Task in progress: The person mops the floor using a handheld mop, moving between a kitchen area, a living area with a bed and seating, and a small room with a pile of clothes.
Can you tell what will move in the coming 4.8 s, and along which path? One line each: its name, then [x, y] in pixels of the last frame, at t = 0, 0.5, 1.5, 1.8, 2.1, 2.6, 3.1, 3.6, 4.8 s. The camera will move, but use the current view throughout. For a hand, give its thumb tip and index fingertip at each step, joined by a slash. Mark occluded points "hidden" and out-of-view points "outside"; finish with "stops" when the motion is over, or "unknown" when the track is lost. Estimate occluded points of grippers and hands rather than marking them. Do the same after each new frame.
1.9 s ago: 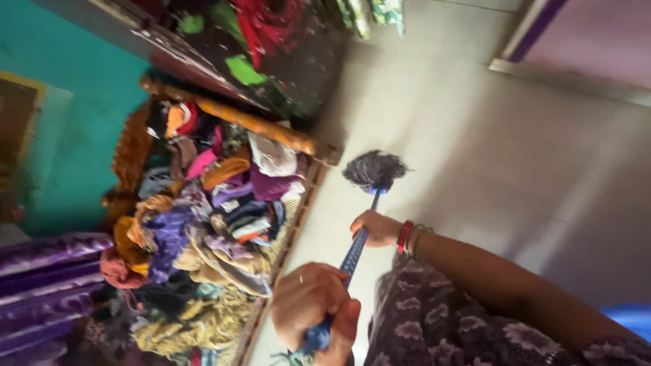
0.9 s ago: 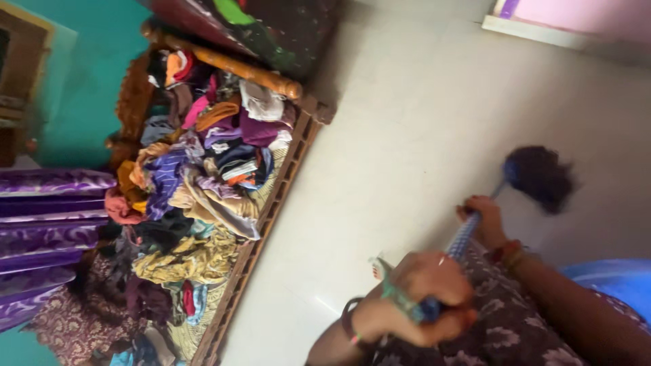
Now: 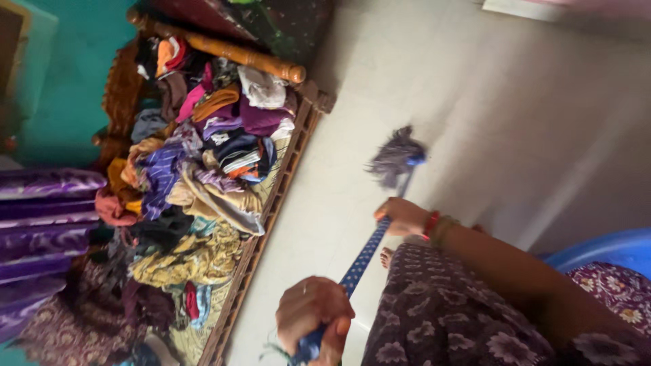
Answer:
string mop with blue polka-dot handle: [382, 228] [458, 246] [398, 249] [399, 230] [336, 254] [321, 273] [388, 216] [388, 255] [429, 308]
left hand: [354, 314]/[344, 319] [431, 333]/[408, 329] outside [392, 361]/[380, 360] outside outside [367, 313]/[366, 317] outside/[324, 360] outside
right hand: [383, 227]/[385, 227] [457, 229]/[460, 228] [392, 235]/[397, 236] [391, 215]/[397, 216] [331, 239]/[335, 240] [323, 264]/[330, 264] [387, 205]/[387, 203] [390, 236]/[392, 237] [421, 283]/[422, 281]

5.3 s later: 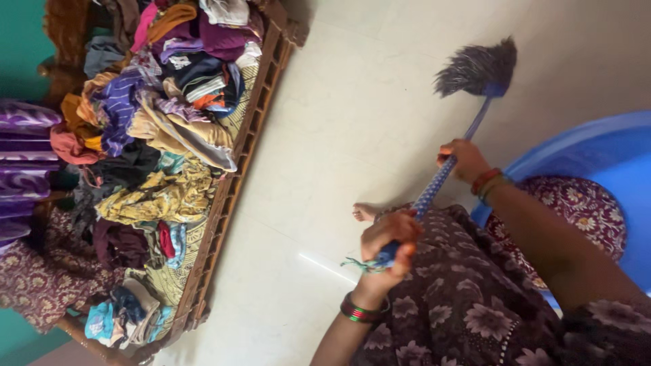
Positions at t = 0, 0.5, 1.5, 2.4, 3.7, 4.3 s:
string mop with blue polka-dot handle: [448, 167] [370, 210] [357, 210] [387, 173] [383, 184] [368, 199]
left hand: [417, 244]/[412, 241] [332, 321]/[317, 308] [339, 329]/[330, 327] [384, 281]/[377, 285] [360, 288]/[367, 283] [313, 301]/[324, 299]
right hand: [440, 162]/[442, 160] [358, 201]/[370, 208] [357, 211]/[363, 208] [384, 174]/[391, 172] [385, 186]/[388, 180] [380, 192]/[380, 189]

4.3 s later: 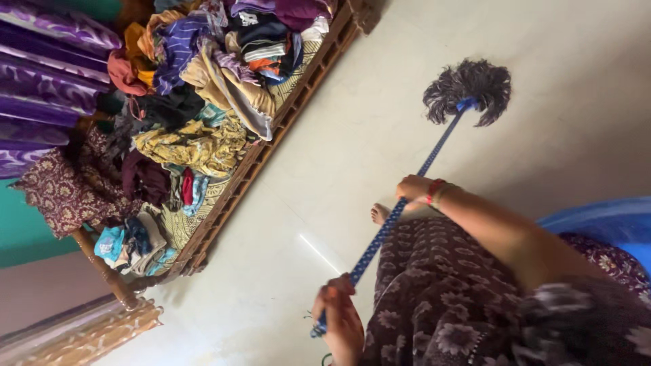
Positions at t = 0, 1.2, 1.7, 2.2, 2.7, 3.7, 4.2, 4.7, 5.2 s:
string mop with blue polka-dot handle: [399, 208] [446, 205] [441, 217] [435, 221] [418, 242] [348, 252] [375, 296] [472, 224] [614, 156]
left hand: [325, 292]/[335, 294] [463, 308]/[445, 319] [444, 314]/[434, 324] [441, 317]/[426, 329] [404, 335]/[392, 343] outside outside [444, 306]/[424, 311] [600, 210]/[592, 200]
right hand: [408, 203]/[409, 200] [431, 194]/[437, 196] [426, 204]/[429, 205] [424, 203]/[429, 205] [411, 220]/[416, 224] [348, 209]/[358, 220] [370, 269]/[377, 268] [475, 220]/[478, 219] [584, 146]/[591, 151]

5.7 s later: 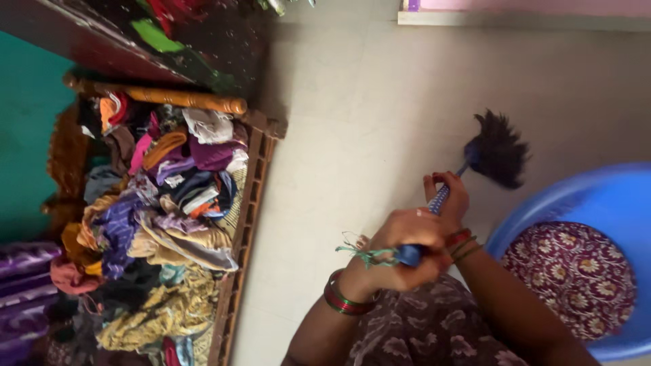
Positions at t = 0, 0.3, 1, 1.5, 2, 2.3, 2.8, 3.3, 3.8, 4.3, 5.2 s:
string mop with blue polka-dot handle: [441, 196] [397, 153] [357, 235] outside outside outside outside outside outside outside outside
left hand: [441, 250]/[423, 249] [392, 232]/[384, 225] [370, 311]/[347, 318] outside outside outside outside outside outside outside outside
right hand: [428, 177]/[436, 177] [393, 140]/[399, 140] [347, 217]/[354, 213] [319, 360]/[320, 348] outside outside outside outside outside outside outside

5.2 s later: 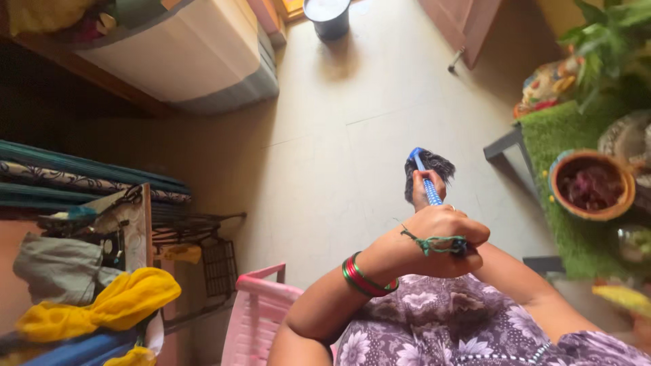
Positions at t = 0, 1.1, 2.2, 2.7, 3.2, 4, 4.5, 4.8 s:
string mop with blue polka-dot handle: [430, 189] outside outside outside outside outside outside outside
left hand: [468, 255]/[453, 249] outside outside outside outside outside outside outside
right hand: [413, 176]/[418, 181] outside outside outside outside outside outside outside

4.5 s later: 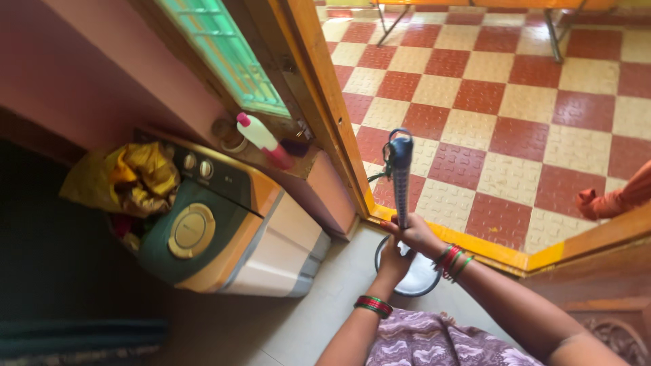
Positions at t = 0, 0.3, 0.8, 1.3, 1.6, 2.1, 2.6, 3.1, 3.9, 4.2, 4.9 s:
string mop with blue polka-dot handle: [402, 219] [393, 191] [398, 227] [387, 210] [377, 199] [359, 191] [320, 215] [302, 278] [222, 249] [198, 250] [234, 249]
left hand: [418, 249]/[402, 229] [401, 218]/[395, 210] [403, 237]/[400, 236] [402, 232]/[380, 219] [413, 247]/[391, 230] [404, 219]/[400, 224] [376, 200]/[379, 204] [394, 230]/[392, 233] [371, 238]/[356, 238] [337, 251]/[337, 248] [387, 256]/[391, 266]
right hand: [382, 224]/[395, 235] [375, 200]/[387, 214] [379, 228]/[390, 237] [370, 218]/[378, 228] [359, 208]/[376, 214] [369, 154]/[342, 127] [408, 249]/[406, 231] [407, 243]/[400, 225] [426, 228]/[409, 234] [419, 231]/[420, 231] [394, 256]/[396, 257]

